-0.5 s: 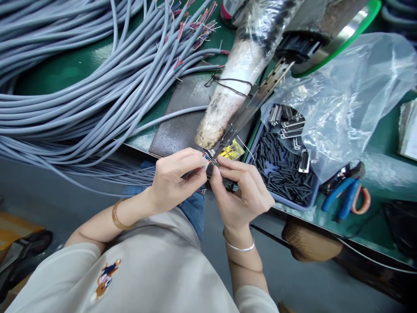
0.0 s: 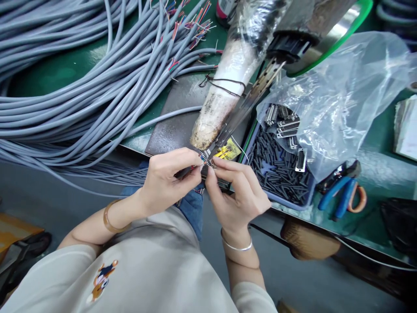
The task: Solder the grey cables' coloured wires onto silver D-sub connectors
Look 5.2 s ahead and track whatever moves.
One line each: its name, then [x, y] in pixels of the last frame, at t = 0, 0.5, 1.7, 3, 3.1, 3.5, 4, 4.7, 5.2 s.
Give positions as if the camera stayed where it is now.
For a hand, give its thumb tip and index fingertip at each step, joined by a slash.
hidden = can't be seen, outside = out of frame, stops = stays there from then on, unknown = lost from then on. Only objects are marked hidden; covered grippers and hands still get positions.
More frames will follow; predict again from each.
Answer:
silver D-sub connector: [207, 157] [207, 158] [207, 194] [203, 191] [203, 190] [195, 172] [203, 169] [203, 166] [205, 159]
grey cable with coloured wires: [185, 172] [185, 171] [177, 200] [173, 207] [173, 201] [177, 182] [185, 177] [180, 178] [182, 169]
thin solder wire: [242, 150] [241, 150] [219, 171] [232, 176] [232, 177] [226, 185] [230, 168] [231, 168] [214, 172]
left hand: [198, 166]/[202, 174] [198, 165]/[201, 171] [195, 207]/[195, 202] [199, 223]/[191, 216] [197, 215]/[189, 213] [195, 189]/[182, 183] [205, 185]/[190, 179] [204, 180]/[193, 177] [203, 170]/[193, 169]
right hand: [208, 168]/[209, 173] [208, 169]/[209, 172] [209, 190]/[216, 198] [207, 198]/[204, 182] [206, 195]/[200, 184] [255, 226]/[265, 211] [215, 186]/[214, 187] [208, 180]/[208, 184] [210, 176]/[210, 183]

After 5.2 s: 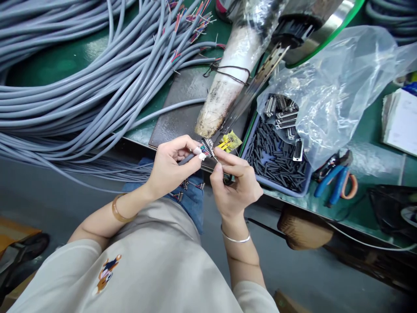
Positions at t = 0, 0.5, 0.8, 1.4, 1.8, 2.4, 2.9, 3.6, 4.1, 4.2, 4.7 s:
silver D-sub connector: [209, 149] [211, 147] [212, 147] [210, 148] [209, 149] [208, 148] [209, 147] [211, 147] [211, 147] [209, 148] [221, 168]
grey cable with coloured wires: [187, 159] [188, 156] [189, 156] [188, 157] [187, 160] [186, 161] [187, 158] [188, 156] [188, 156] [188, 157] [191, 174]
thin solder wire: [218, 161] [218, 155] [218, 155] [216, 157] [215, 158] [215, 154] [215, 153] [215, 153] [215, 153] [215, 156] [225, 149]
left hand: [208, 159]/[198, 158] [211, 154]/[199, 154] [207, 154]/[200, 156] [211, 154]/[199, 156] [203, 159]/[203, 165] [206, 160]/[205, 159] [203, 157]/[204, 158] [206, 153]/[203, 157] [207, 154]/[204, 158] [205, 156]/[203, 159] [206, 174]/[206, 171]
right hand: [214, 165]/[215, 171] [215, 161]/[218, 167] [215, 162]/[219, 167] [213, 163]/[215, 170] [214, 163]/[216, 166] [214, 160]/[215, 164] [214, 160]/[216, 163] [214, 159]/[216, 162] [211, 160]/[215, 164] [211, 161]/[213, 167] [216, 172]/[219, 178]

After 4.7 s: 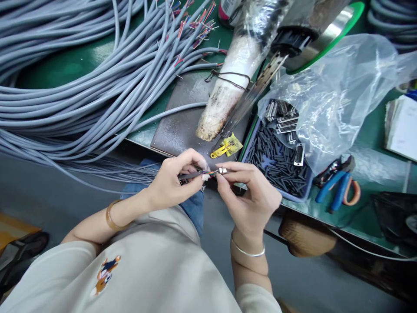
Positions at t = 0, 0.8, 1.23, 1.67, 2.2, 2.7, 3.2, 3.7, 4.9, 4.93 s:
silver D-sub connector: [222, 170] [210, 172] [213, 163] [210, 158] [213, 159] [214, 154] [213, 155] [214, 155] [211, 168] [211, 168]
grey cable with coloured wires: [191, 176] [186, 174] [189, 166] [188, 163] [188, 163] [187, 160] [191, 161] [191, 159] [186, 172] [186, 172]
thin solder wire: [225, 152] [225, 156] [226, 153] [234, 160] [231, 146] [217, 157] [216, 160] [218, 157] [227, 149] [228, 150]
left hand: [206, 177]/[207, 174] [203, 171]/[198, 172] [205, 162]/[199, 160] [205, 158]/[196, 159] [206, 156]/[201, 158] [209, 154]/[203, 154] [213, 154]/[200, 156] [214, 153]/[201, 155] [205, 174]/[201, 168] [204, 175]/[201, 169]
right hand: [216, 175]/[219, 181] [213, 174]/[218, 182] [215, 166]/[218, 172] [234, 179]/[242, 174] [216, 164]/[223, 174] [216, 161]/[221, 171] [215, 163]/[218, 172] [217, 161]/[220, 169] [220, 168]/[221, 172] [223, 169]/[223, 173]

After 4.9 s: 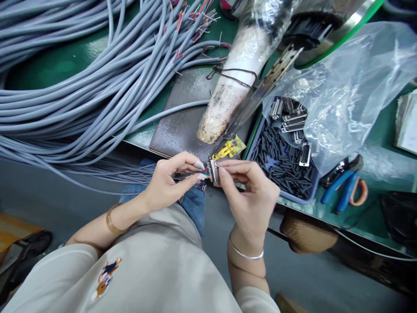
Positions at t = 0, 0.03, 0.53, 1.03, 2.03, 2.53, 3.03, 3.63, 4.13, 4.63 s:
silver D-sub connector: [213, 171] [213, 172] [209, 172] [211, 170] [217, 158] [217, 157] [219, 156] [217, 161] [226, 178] [209, 188]
grey cable with coloured wires: [186, 176] [186, 176] [182, 184] [186, 172] [194, 162] [194, 160] [196, 160] [193, 168] [189, 184] [174, 188]
thin solder wire: [230, 151] [230, 153] [230, 159] [240, 166] [241, 151] [241, 150] [238, 150] [238, 154] [241, 157] [294, 166]
left hand: [206, 178]/[202, 171] [206, 179]/[202, 173] [207, 187]/[205, 183] [209, 176]/[193, 170] [217, 162]/[200, 162] [220, 160]/[199, 160] [221, 162]/[201, 160] [218, 169]/[202, 169] [209, 189]/[211, 178] [193, 195]/[190, 190]
right hand: [222, 171]/[223, 176] [225, 172]/[226, 177] [210, 181]/[209, 185] [222, 186]/[225, 187] [220, 167]/[220, 174] [220, 164]/[222, 172] [219, 164]/[222, 172] [218, 169]/[221, 174] [226, 184]/[230, 193] [331, 205]/[311, 199]

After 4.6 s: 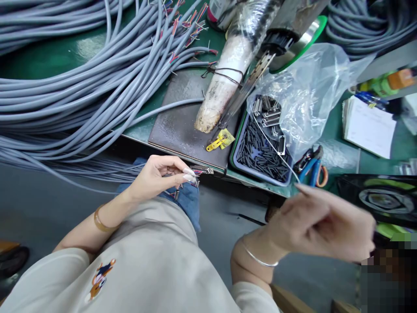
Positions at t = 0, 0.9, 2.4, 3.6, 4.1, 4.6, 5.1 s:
silver D-sub connector: [208, 171] [205, 157] [209, 162] [207, 142] [209, 141] stops
grey cable with coloured wires: [177, 175] [185, 175] [183, 176] [184, 155] [186, 151] [189, 149] [189, 149]
thin solder wire: [275, 150] [273, 140] [240, 153] [215, 155] [215, 152] stops
left hand: [196, 178]/[191, 176] [199, 172]/[203, 175] [204, 180]/[202, 180] [199, 153]/[198, 154] [201, 150]/[199, 151] [209, 145]/[202, 148] [211, 143]/[199, 145]
right hand: [304, 177]/[290, 176] [292, 162]/[301, 157] [234, 176]/[237, 171] [213, 161]/[215, 169] [214, 159]/[217, 166] [214, 155]/[217, 160] [213, 156]/[215, 160]

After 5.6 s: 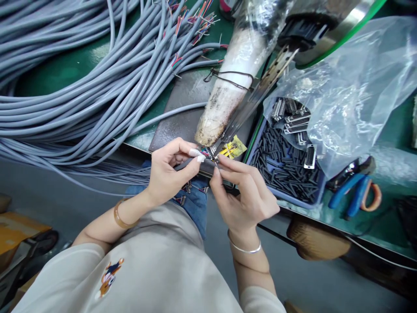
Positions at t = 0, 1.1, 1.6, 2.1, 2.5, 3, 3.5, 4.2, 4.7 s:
silver D-sub connector: [212, 156] [211, 160] [210, 168] [209, 171] [210, 173] [205, 166] [212, 156] [213, 156] [216, 156]
grey cable with coloured wires: [185, 163] [188, 180] [186, 189] [181, 188] [185, 191] [182, 174] [186, 165] [185, 168] [185, 169]
thin solder wire: [216, 163] [229, 152] [229, 153] [228, 158] [227, 156] [243, 171] [219, 164] [218, 165] [222, 165]
left hand: [210, 158]/[197, 160] [203, 174]/[203, 177] [200, 183]/[204, 183] [198, 182]/[204, 184] [198, 185]/[205, 186] [198, 175]/[200, 174] [203, 162]/[207, 162] [202, 161]/[210, 165] [205, 159]/[212, 165]
right hand: [214, 168]/[216, 176] [215, 173]/[216, 180] [215, 177]/[216, 189] [212, 183]/[212, 190] [212, 181]/[212, 190] [243, 198]/[259, 194] [216, 170]/[217, 172] [218, 172]/[217, 181] [221, 172]/[221, 180]

